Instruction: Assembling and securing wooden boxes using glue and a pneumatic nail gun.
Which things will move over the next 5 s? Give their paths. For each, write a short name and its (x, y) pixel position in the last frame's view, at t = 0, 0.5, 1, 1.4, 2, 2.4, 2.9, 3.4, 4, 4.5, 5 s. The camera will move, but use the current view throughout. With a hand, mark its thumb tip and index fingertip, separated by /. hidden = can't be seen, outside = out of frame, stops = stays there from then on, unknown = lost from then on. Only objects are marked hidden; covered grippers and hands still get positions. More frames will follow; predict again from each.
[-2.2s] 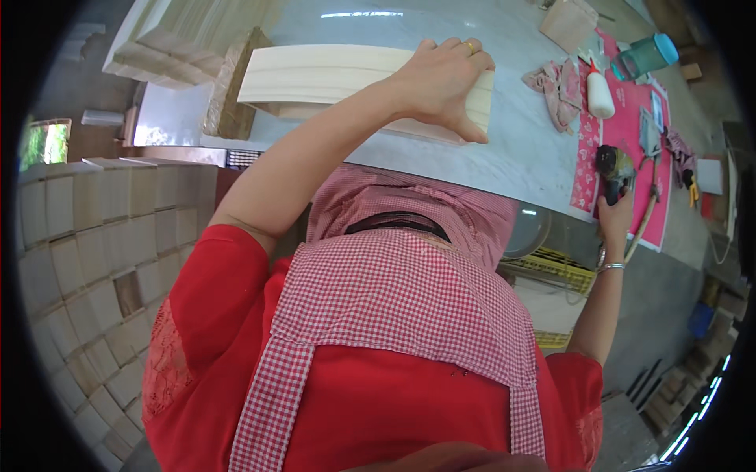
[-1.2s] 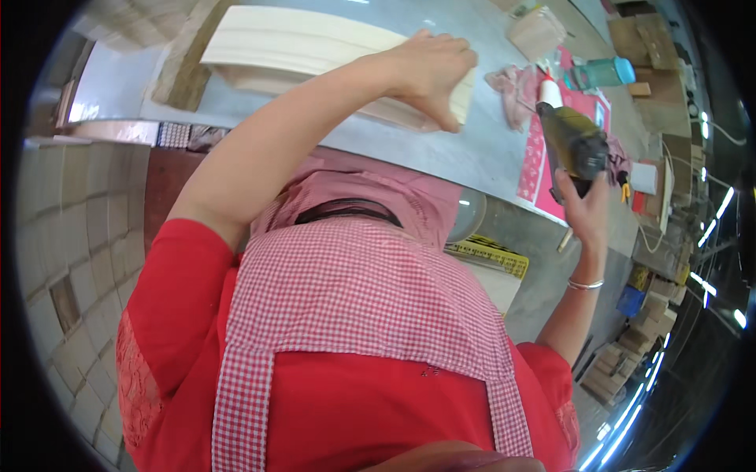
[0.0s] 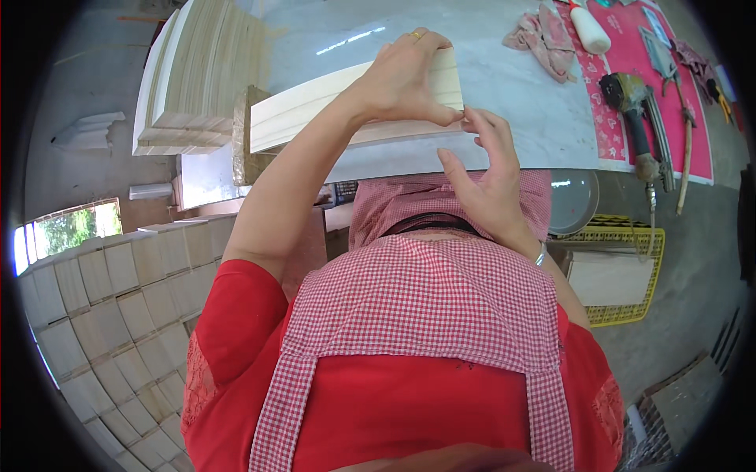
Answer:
rectangular wooden box frame: (345, 104) (341, 98) (343, 101) (347, 106) (362, 98) (364, 99) (361, 104) (361, 104) (376, 103) (448, 86) (419, 101)
pneumatic nail gun: (633, 118) (633, 118) (632, 108) (638, 89) (538, 85) (523, 77) (513, 21) (505, 11) (615, 68) (640, 54) (474, 14)
left hand: (449, 112)/(443, 46) (449, 113)/(440, 46) (456, 110)/(450, 46) (463, 109)/(455, 45) (471, 112)/(464, 42) (473, 111)/(466, 44) (474, 111)/(448, 59) (475, 114)/(452, 61) (393, 143)/(369, 123) (475, 159)/(467, 122) (337, 87)/(359, 69)
right hand: (447, 154)/(467, 106) (441, 157)/(466, 110) (635, 142)/(656, 127) (645, 119)/(656, 105) (577, 114)/(570, 71) (568, 113)/(558, 68) (557, 53)/(550, 24) (546, 46)/(542, 19) (630, 101)/(631, 58) (660, 103)/(664, 69) (539, 54)/outside

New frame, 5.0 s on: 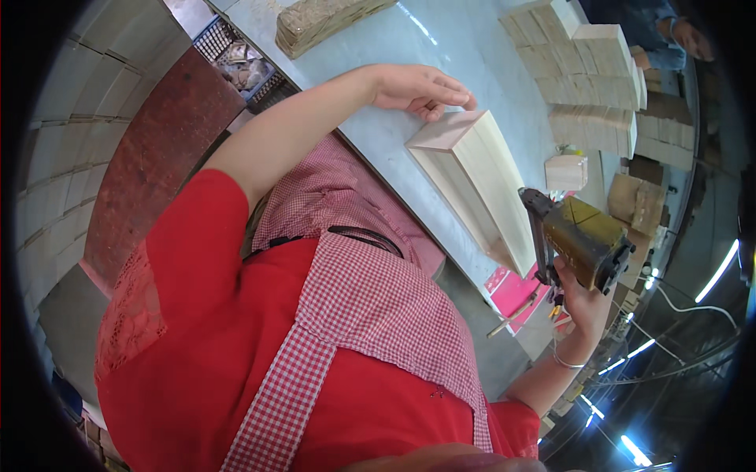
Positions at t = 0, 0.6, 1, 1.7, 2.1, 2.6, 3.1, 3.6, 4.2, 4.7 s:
rectangular wooden box frame: (484, 186) (480, 187) (479, 186) (483, 182) (484, 182) (484, 189) (479, 196) (478, 194) (471, 147) (460, 141)
pneumatic nail gun: (576, 240) (565, 172) (555, 156) (560, 156) (564, 147) (568, 153) (543, 179) (544, 173) (544, 283) (521, 280)
left hand: (466, 103)/(475, 106) (485, 116)/(472, 117) (481, 123)/(477, 122) (447, 169)/(485, 117) (447, 169)/(485, 116) (448, 173)/(481, 108) (442, 142)/(469, 111) (442, 139)/(468, 108) (409, 84)/(390, 77) (416, 61)/(376, 70)
right hand: (559, 263)/(583, 238) (548, 202)/(564, 173) (537, 189)/(552, 166) (544, 187)/(557, 165) (549, 177)/(565, 154) (550, 185)/(565, 166) (527, 214)/(546, 185) (532, 214)/(548, 187) (525, 292)/(549, 289) (508, 276)/(524, 281)

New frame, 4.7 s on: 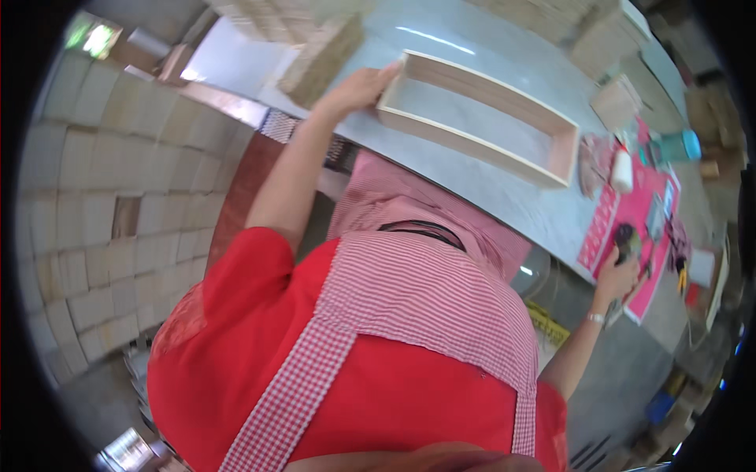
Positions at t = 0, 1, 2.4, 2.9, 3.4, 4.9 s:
white glue bottle with red nozzle: (621, 169) (621, 169) (624, 156) (463, 130) (462, 107) (579, 161)
left hand: (399, 71)/(385, 95) (392, 35)/(400, 62) (353, 134)/(359, 122) (347, 137)/(359, 134) (342, 131)/(354, 128) (348, 134)/(358, 132)
right hand: (612, 250)/(632, 249) (597, 154)/(569, 148) (624, 166)/(625, 161) (458, 139)/(492, 111) (454, 117)/(488, 87) (576, 162)/(605, 158)

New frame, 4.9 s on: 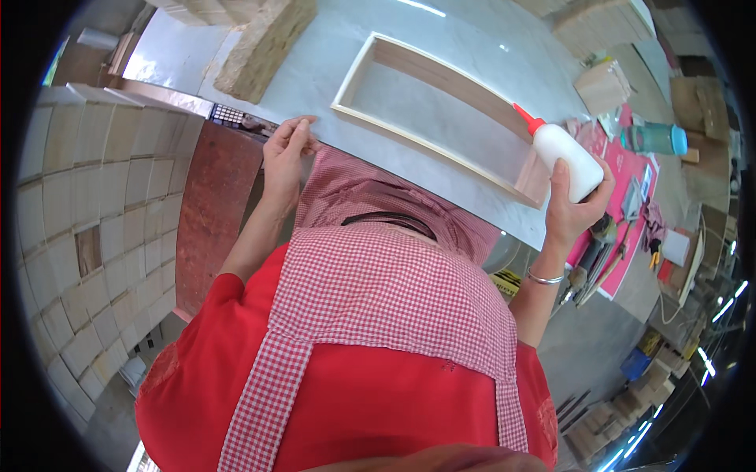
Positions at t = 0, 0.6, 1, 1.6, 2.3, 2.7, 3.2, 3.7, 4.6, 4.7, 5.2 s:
white glue bottle with red nozzle: (565, 159) (593, 197) (586, 229) (517, 195) (465, 157) (523, 210) (562, 255) (575, 253) (604, 155) stops
left hand: (305, 123)/(315, 119) (301, 121)/(311, 117) (301, 120)/(312, 116) (307, 132)/(305, 118) (294, 138)/(293, 132) (302, 132)/(301, 126) (295, 131)/(294, 125) (289, 130)/(288, 125) (248, 106)/(250, 105) (251, 104)/(253, 103) (237, 115)/(240, 116)
right hand: (561, 161)/(592, 158) (592, 197)/(615, 200) (582, 230)/(610, 232) (519, 208)/(549, 190) (464, 162)/(500, 140) (518, 214)/(554, 200) (563, 257)/(589, 254) (575, 256)/(597, 255) (569, 327)/(568, 339) (511, 320)/(503, 339) (494, 318)/(486, 342)

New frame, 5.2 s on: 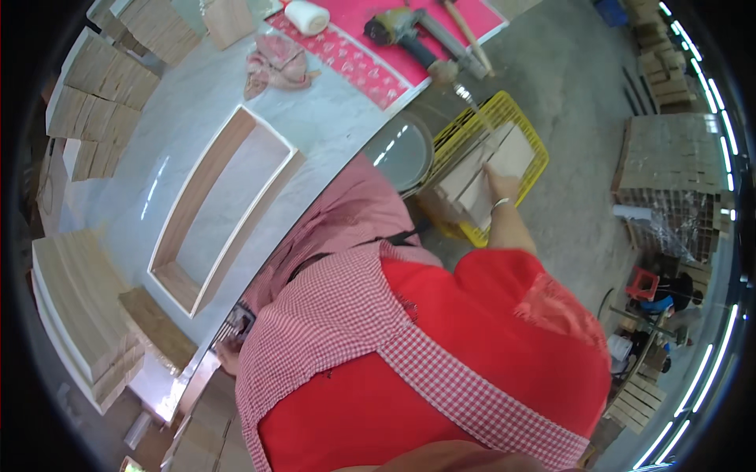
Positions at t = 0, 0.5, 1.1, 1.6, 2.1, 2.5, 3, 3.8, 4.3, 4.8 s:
rectangular wooden box frame: (222, 206) (222, 206) (222, 206) (222, 206) (222, 206) (222, 206) (239, 204) (266, 199) (271, 191) (259, 212)
pneumatic nail gun: (410, 41) (410, 41) (410, 41) (410, 41) (410, 41) (410, 41) (396, 39) (421, 28) (372, 85) (370, 91)
thin plywood panel: (496, 171) (311, 26) (192, 233) (204, 225) (222, 208) (215, 211) (220, 211) (210, 205) (217, 200) (205, 207)
left hand: (217, 347)/(220, 344) (213, 322)/(206, 318) (210, 300)/(193, 300) (199, 309)/(190, 308) (200, 313)/(192, 312) (198, 312)/(190, 311) (196, 309)/(175, 312) (269, 182)/(234, 152) (268, 177)/(231, 147) (258, 195)/(205, 164)
right hand: (482, 167)/(508, 182) (384, 86)/outside (250, 191)/(173, 193) (249, 201)/(185, 194) (253, 130)/(239, 118) (315, 143)/(313, 137) (387, 63)/(392, 37) (420, 57)/(428, 44) (360, 135)/(355, 104) (358, 144)/(363, 118)

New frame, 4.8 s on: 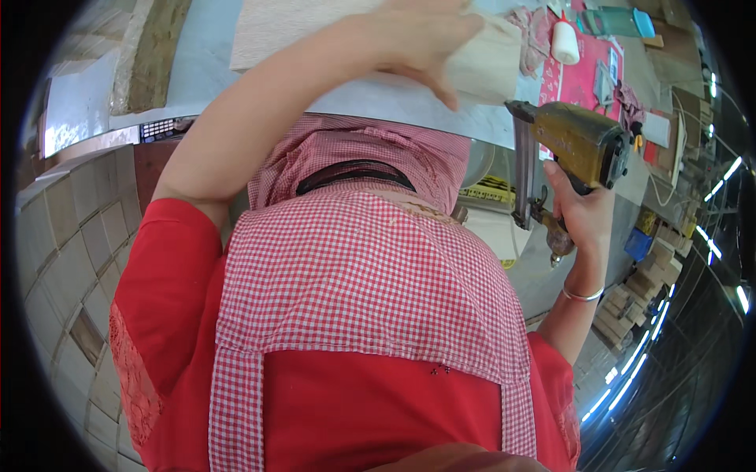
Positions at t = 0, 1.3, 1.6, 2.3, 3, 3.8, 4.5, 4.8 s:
rectangular wooden box frame: (390, 76) (411, 83) (398, 77) (400, 48) (402, 28) (400, 53) stops
pneumatic nail gun: (571, 147) (538, 119) (516, 107) (413, 74) (558, 174) (531, 163) (547, 152) (550, 153)
thin plywood panel: (360, 12) (414, 33) (407, 24) (412, 7) (441, 5) (449, 41) stops
left hand: (437, 77)/(454, 7) (355, 64)/outside (309, 68)/(310, 10) (322, 71)/(326, 5) outside outside stops
right hand: (546, 165)/(558, 155) (513, 147)/(531, 136) (489, 145)/(508, 125) (421, 125)/(442, 89) (546, 191)/(562, 176) (512, 183)/(530, 161) (526, 178)/(543, 150) (528, 179)/(542, 154)

